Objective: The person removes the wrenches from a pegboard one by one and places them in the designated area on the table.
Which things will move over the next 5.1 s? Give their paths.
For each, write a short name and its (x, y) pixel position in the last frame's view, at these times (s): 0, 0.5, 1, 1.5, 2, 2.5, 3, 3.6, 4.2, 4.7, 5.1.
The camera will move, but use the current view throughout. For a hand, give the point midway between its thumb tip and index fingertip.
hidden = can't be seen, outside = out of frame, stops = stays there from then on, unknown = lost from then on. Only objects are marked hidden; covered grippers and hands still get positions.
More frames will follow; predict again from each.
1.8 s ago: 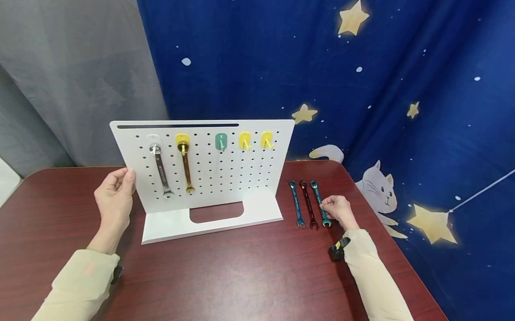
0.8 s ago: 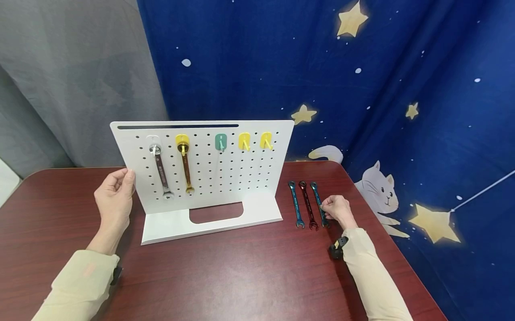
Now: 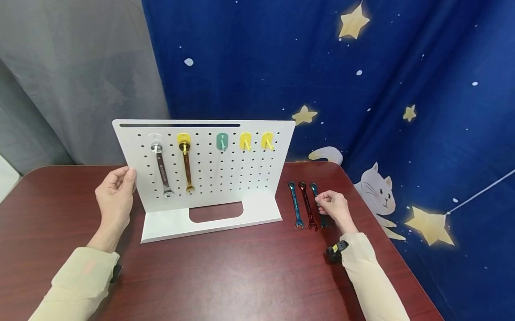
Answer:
right hand: (313, 200) (296, 192) (276, 188) (253, 187) (231, 186) (213, 183) (198, 181) (188, 176) (182, 176) stops

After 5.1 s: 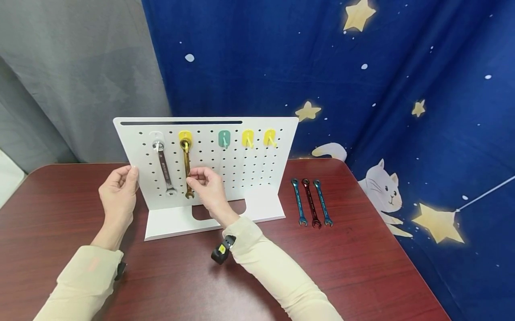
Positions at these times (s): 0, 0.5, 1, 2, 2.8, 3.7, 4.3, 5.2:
gold wrench: (188, 169) (189, 170) (191, 173) (192, 175) (192, 178) (191, 188) (188, 186) (209, 188)
right hand: (182, 176) (185, 178) (186, 181) (187, 184) (187, 187) (187, 196) (184, 194) (204, 198)

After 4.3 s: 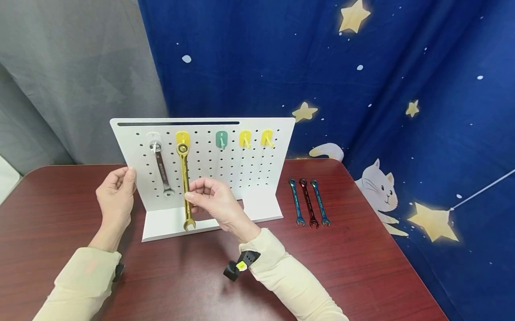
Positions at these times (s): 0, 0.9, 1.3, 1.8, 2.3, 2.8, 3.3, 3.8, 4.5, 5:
gold wrench: (186, 186) (207, 188) (225, 186) (252, 186) (280, 186) (303, 185) (318, 188) (328, 192) (330, 198) (331, 199)
right hand: (181, 195) (202, 198) (220, 196) (246, 195) (274, 194) (299, 191) (314, 194) (324, 197) (327, 201) (327, 203)

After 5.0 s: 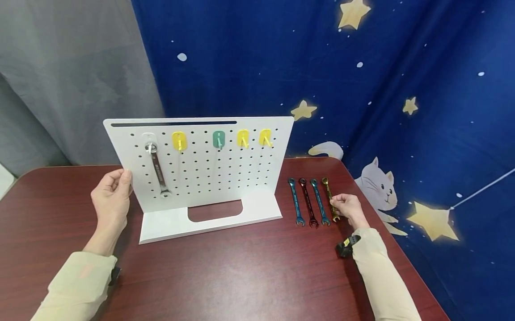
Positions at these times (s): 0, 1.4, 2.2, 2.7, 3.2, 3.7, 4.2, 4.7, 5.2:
right hand: (327, 202) (328, 204) (328, 197) (305, 184) (269, 181) (233, 183) (205, 185) (182, 186) (166, 186)

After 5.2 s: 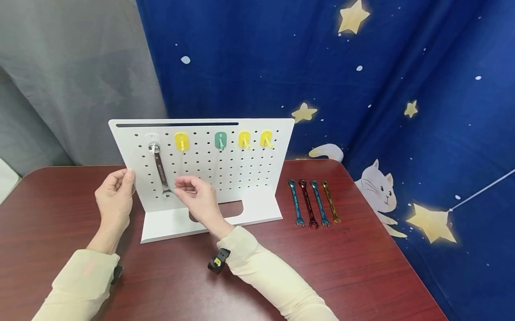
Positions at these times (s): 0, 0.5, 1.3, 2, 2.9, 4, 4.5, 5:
silver wrench: (161, 169) (161, 169) (160, 170) (156, 173) (161, 178) (162, 191) (157, 197) (156, 195)
right hand: (169, 186) (164, 184) (159, 180) (154, 182) (157, 184) (157, 200) (151, 203) (152, 203)

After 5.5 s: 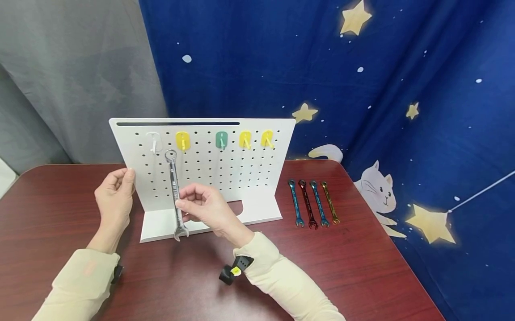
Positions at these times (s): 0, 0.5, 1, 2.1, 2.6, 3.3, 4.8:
silver wrench: (175, 194) (204, 193) (228, 193) (286, 187) (309, 188) (332, 193) (341, 203)
right hand: (171, 202) (199, 200) (224, 201) (280, 193) (304, 192) (327, 196) (339, 204)

